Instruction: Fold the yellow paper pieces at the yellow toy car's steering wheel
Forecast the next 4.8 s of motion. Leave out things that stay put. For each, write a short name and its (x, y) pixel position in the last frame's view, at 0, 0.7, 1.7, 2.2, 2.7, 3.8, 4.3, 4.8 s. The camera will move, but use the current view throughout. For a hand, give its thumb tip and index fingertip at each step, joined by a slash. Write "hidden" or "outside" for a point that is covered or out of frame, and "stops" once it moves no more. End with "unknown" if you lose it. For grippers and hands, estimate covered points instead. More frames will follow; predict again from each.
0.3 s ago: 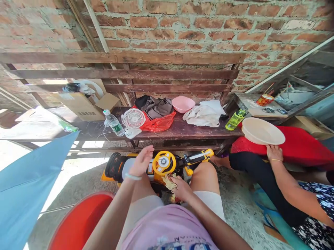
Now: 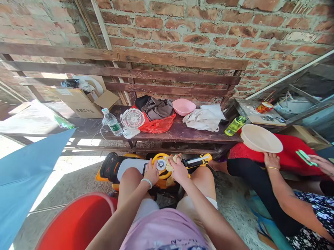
crumpled yellow cloth with red pattern: (172, 165) (168, 183) (172, 165) (174, 165) (172, 187) (175, 175) (175, 181) (183, 174)
left hand: (157, 172)/(157, 161) (159, 180)/(156, 171) (150, 173)/(148, 173) unknown
right hand: (175, 172)/(170, 161) (172, 186)/(167, 176) (172, 167)/(174, 161) (173, 166)/(173, 165) (169, 182)/(168, 182) (176, 174)/(175, 164) (176, 176)/(174, 167) unknown

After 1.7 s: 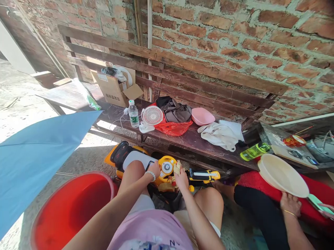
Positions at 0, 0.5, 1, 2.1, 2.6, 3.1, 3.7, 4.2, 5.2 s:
crumpled yellow cloth with red pattern: (177, 170) (179, 170) (172, 192) (178, 181) (177, 187) (186, 182) (196, 177) (197, 173) (201, 175)
right hand: (176, 172)/(179, 166) (177, 171)/(177, 170) (171, 185)/(169, 185) (179, 180)/(180, 170) (179, 181)/(179, 172) unknown

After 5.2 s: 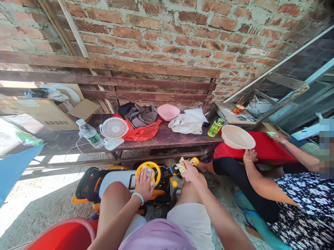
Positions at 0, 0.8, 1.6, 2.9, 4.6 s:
crumpled yellow cloth with red pattern: (182, 167) (193, 166) (186, 172) (180, 174) (193, 170)
right hand: (182, 174)/(180, 165) (192, 173)/(194, 165) (187, 179)/(184, 165) (179, 174)/(176, 170) (193, 167)/(192, 164)

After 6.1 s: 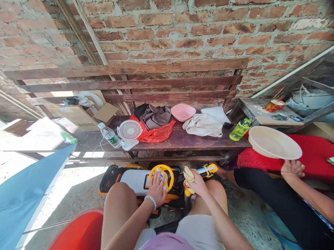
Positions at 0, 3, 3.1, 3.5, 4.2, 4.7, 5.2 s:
crumpled yellow cloth with red pattern: (189, 178) hidden (238, 214) (229, 201) (174, 181) (153, 219) (179, 190)
left hand: (165, 190)/(165, 175) (173, 222)/(175, 213) (173, 221)/(174, 212) (163, 222)/(164, 215) (156, 210)/(162, 209) (152, 207)/(159, 212) (161, 213)/(160, 212)

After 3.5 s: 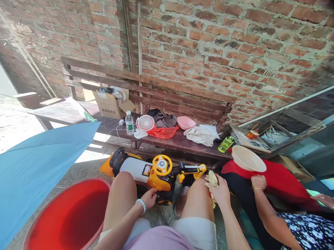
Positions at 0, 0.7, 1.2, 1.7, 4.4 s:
crumpled yellow cloth with red pattern: (212, 183) (175, 162) (152, 190) (175, 174) (173, 190)
left hand: (158, 196)/(159, 193) (155, 184)/(158, 187) (151, 182)/(156, 187) (156, 190)/(155, 190) (154, 182)/(158, 169)
right hand: (210, 180)/(213, 174) (173, 161)/(175, 158) (149, 194)/(148, 184) (172, 174)/(175, 168) (175, 180)/(176, 183)

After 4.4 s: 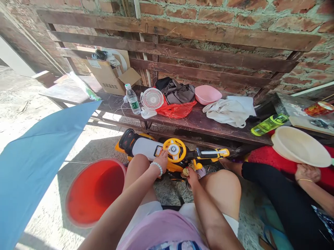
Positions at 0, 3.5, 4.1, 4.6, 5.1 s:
crumpled yellow cloth with red pattern: (186, 173) (216, 140) (215, 146) (204, 150) (204, 151)
left hand: (164, 168)/(169, 153) (176, 165)/(176, 150) (174, 169)/(176, 150) stops
right hand: (188, 163)/(189, 167) (213, 144)/(214, 139) (215, 150)/(214, 143) (206, 155)/(202, 148) unknown

